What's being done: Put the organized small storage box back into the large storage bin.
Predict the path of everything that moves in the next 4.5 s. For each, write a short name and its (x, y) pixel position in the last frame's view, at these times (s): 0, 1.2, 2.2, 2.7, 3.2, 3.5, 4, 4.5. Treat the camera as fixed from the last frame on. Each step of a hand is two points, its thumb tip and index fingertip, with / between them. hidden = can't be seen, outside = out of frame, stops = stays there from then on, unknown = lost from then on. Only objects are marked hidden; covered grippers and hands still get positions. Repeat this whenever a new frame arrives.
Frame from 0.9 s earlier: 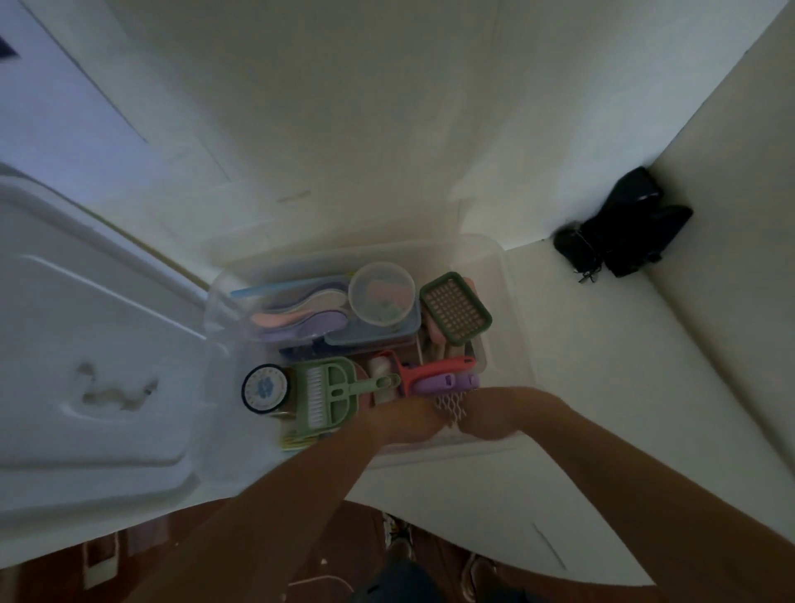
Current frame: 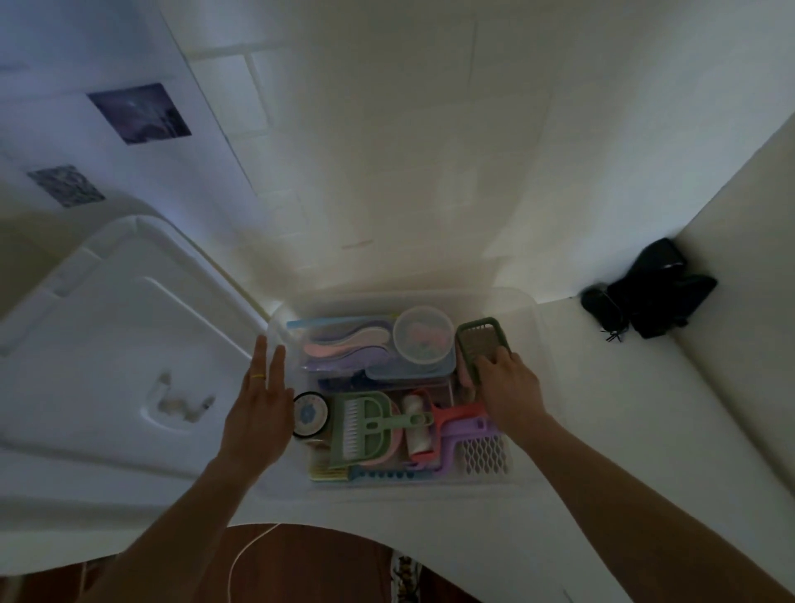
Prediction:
large clear plastic storage bin: (407, 392) (511, 431) outside outside outside outside outside outside
white bin lid with gray handle: (143, 385) (143, 385) (174, 395) (337, 407) (515, 396) (507, 413) (501, 420) (495, 420)
green slotted soap box: (482, 344) (592, 395) (592, 395) (592, 395) hidden hidden hidden hidden
left hand: (289, 392)/(280, 354) (359, 416)/(369, 356) outside (249, 360)/(249, 328) (368, 367)/(350, 331) (383, 380)/(362, 345) (368, 396)/(354, 352) (366, 394)/(360, 356)
right hand: (484, 378)/(482, 371) (661, 464)/(660, 420) (2, 324)/(31, 258) (377, 299)/(380, 265) (740, 398)/(727, 367) (673, 432)/(681, 407) (680, 440)/(698, 411) (677, 446)/(701, 416)

